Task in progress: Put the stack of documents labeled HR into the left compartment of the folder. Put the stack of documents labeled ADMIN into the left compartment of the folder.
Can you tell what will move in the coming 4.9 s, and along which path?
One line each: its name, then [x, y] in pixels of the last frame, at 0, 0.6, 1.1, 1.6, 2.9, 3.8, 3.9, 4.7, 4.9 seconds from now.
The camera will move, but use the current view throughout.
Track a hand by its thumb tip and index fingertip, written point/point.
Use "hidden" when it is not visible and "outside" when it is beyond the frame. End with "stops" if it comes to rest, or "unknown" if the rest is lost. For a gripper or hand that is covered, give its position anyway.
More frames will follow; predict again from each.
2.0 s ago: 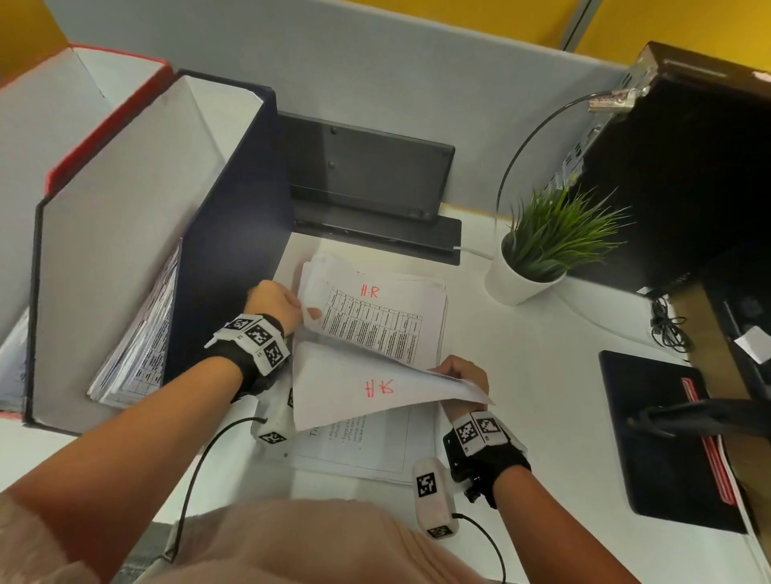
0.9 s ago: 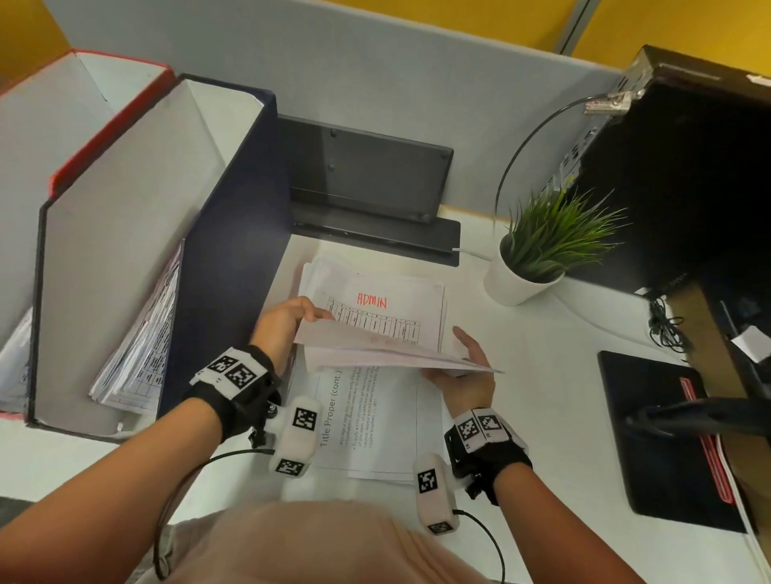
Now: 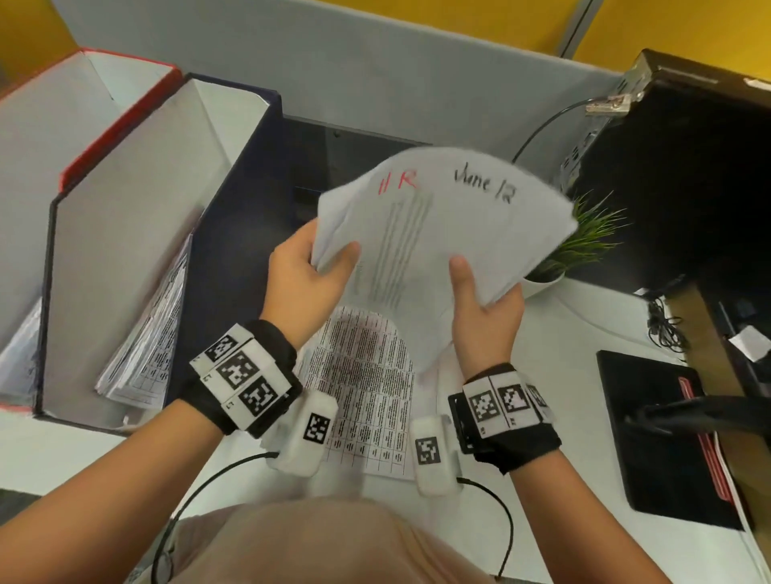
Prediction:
HR paper stack marked June 12: [422, 247] [394, 274] [361, 173] outside [21, 352] [21, 352] [21, 352] hidden hidden
ADMIN paper stack with dense dark table: [359, 391] [359, 391] [359, 391] [359, 391] [359, 391] [359, 391] [359, 391] [369, 377] [371, 384]
left hand: [354, 245]/[357, 222] [347, 297]/[342, 292] [281, 204]/[278, 208] outside [13, 197]/[31, 163] [326, 322]/[304, 329] [321, 320]/[308, 331] [305, 300]/[319, 307] [323, 319]/[301, 317]
right hand: [458, 261]/[477, 245] [412, 307]/[425, 295] [404, 257]/[423, 231] [414, 352]/[435, 322] [410, 388]/[440, 348] [409, 383]/[438, 346] [410, 383]/[441, 345] [430, 375]/[437, 375] [430, 382]/[432, 378]

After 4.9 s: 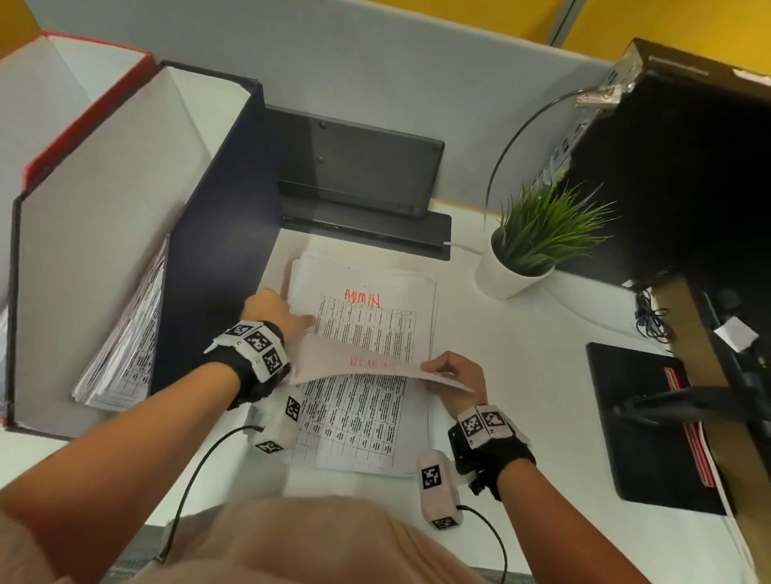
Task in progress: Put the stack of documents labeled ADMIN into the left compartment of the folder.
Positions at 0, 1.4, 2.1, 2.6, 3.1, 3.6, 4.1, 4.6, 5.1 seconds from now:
ADMIN paper stack with dense dark table: [361, 383] [360, 371] [363, 385] [360, 374] [363, 389] [360, 375] [361, 378] [368, 351] [375, 273]
left hand: [312, 317]/[289, 316] [300, 309]/[309, 315] [326, 323]/[311, 311] [297, 324]/[314, 324] [316, 306]/[298, 292] [307, 295]/[318, 290] [294, 314]/[307, 315] [279, 246]/[342, 275] [328, 263]/[326, 243]
right hand: [422, 379]/[423, 375] [407, 360]/[427, 342] [430, 372]/[433, 369] [413, 363]/[440, 324] [431, 379]/[427, 372] [409, 365]/[420, 356] [420, 367]/[421, 368] [416, 318]/[427, 309] [430, 257]/[458, 236]

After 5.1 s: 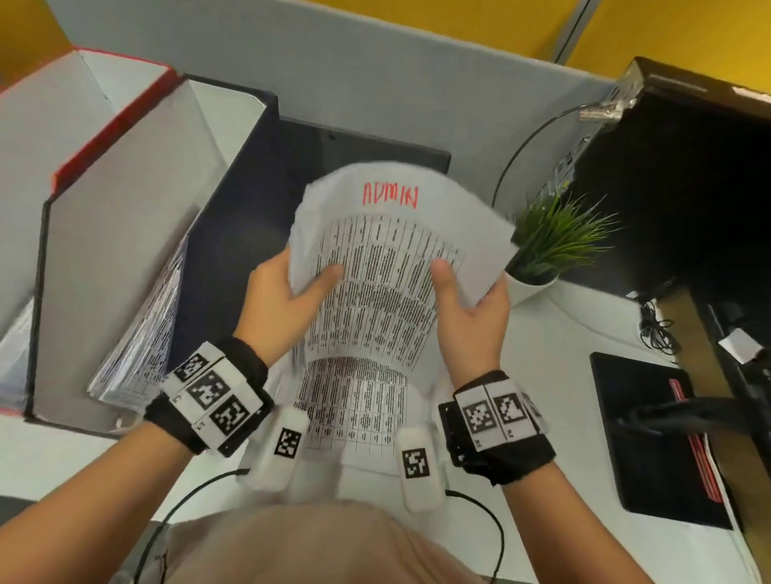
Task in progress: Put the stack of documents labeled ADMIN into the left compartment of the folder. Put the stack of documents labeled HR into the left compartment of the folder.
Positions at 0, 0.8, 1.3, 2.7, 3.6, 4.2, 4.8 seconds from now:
ADMIN paper stack with dense dark table: [383, 277] [362, 221] [65, 187] [144, 334] stops
HR paper stack with printed table: [353, 403] [353, 403] [353, 403] [353, 403] [358, 371] [364, 383] [367, 387]
left hand: [337, 267]/[336, 248] [295, 242]/[288, 241] [46, 188]/[9, 163] [324, 243]/[337, 228] [310, 311]/[303, 332] [315, 307]/[325, 306] [318, 319]/[306, 324]
right hand: [436, 263]/[463, 243] [395, 283]/[417, 256] [405, 366]/[429, 339] [395, 393]/[428, 350] [394, 395]/[410, 352] [425, 363]/[430, 368] [426, 377]/[424, 369]

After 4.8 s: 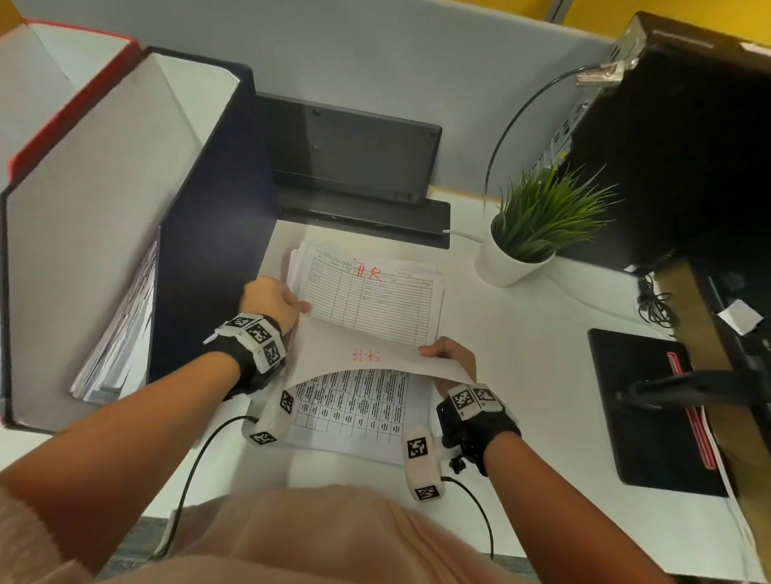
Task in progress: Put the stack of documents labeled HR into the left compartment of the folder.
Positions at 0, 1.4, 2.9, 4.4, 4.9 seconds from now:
HR paper stack with printed table: [361, 376] [368, 354] [366, 357] [364, 359] [370, 361]
left hand: [310, 307]/[297, 312] [301, 288]/[318, 291] [302, 276]/[312, 282] [297, 295]/[304, 301] [303, 296]/[314, 297]
right hand: [423, 361]/[420, 353] [409, 346]/[430, 332] [410, 351]/[425, 347] [435, 359]/[439, 353] [413, 352]/[430, 335]

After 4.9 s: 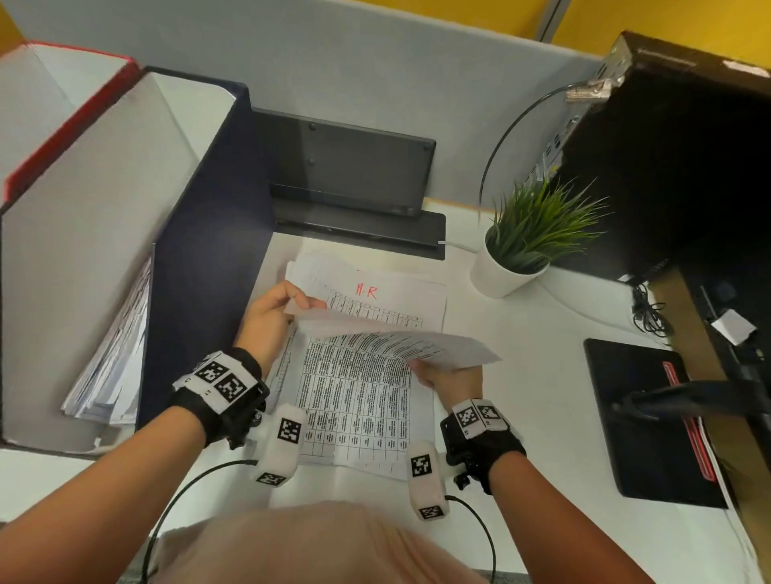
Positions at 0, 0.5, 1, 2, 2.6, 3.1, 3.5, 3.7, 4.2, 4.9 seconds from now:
HR paper stack with printed table: [364, 376] [363, 382] [361, 382] [365, 376] [393, 265] [379, 263] [377, 251] [385, 211] outside outside
left hand: [298, 310]/[309, 310] [294, 311]/[291, 315] [282, 333]/[282, 334] [294, 311]/[304, 308] [335, 266]/[329, 232] [325, 259]/[326, 244] [323, 284]/[321, 280] [306, 250]/[304, 254] outside outside
right hand: [409, 364]/[425, 347] [428, 369]/[431, 364] [427, 372]/[435, 369] [406, 363]/[428, 349] [437, 268]/[454, 252] [410, 281]/[431, 267] [403, 300]/[416, 282] [406, 278]/[423, 253] [399, 361]/[424, 330] [399, 387]/[438, 343]

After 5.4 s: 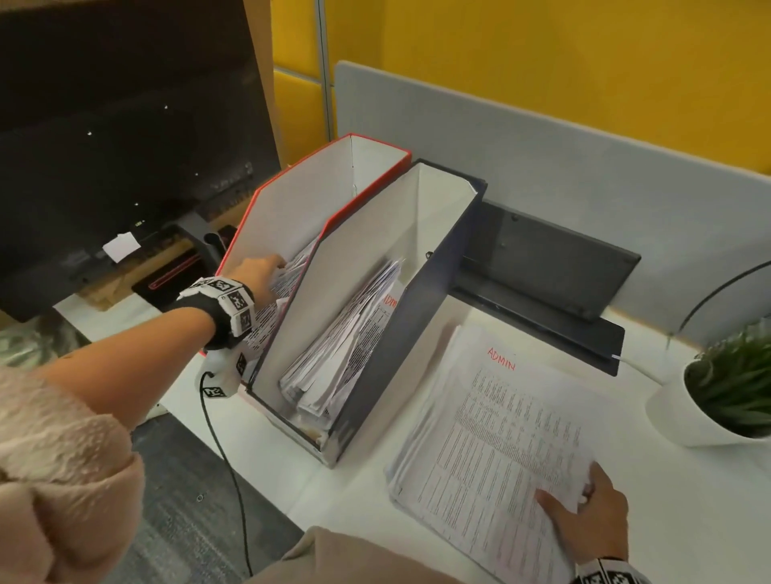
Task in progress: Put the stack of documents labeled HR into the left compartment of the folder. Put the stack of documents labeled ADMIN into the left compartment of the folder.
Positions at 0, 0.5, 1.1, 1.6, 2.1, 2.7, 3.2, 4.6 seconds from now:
HR paper stack with printed table: [287, 283] [271, 307] [250, 338] hidden hidden hidden hidden hidden
ADMIN paper stack with faint table: [496, 448] [496, 448] [496, 448] [544, 469] [554, 476] [550, 488] [557, 479] [561, 482]
left hand: [272, 295]/[280, 267] [384, 199]/[398, 188] [452, 392]/[438, 397] [459, 385]/[450, 403] [457, 378]/[473, 384] [468, 386]/[451, 388] [465, 367]/[481, 363] [469, 373]/[481, 379]
right hand: [535, 495]/[587, 462] [532, 491]/[589, 463] [530, 489]/[582, 462] [528, 488]/[582, 445] [556, 463]/[589, 450] [580, 497]/[581, 492] [580, 485]/[592, 493] [589, 491]/[592, 494]

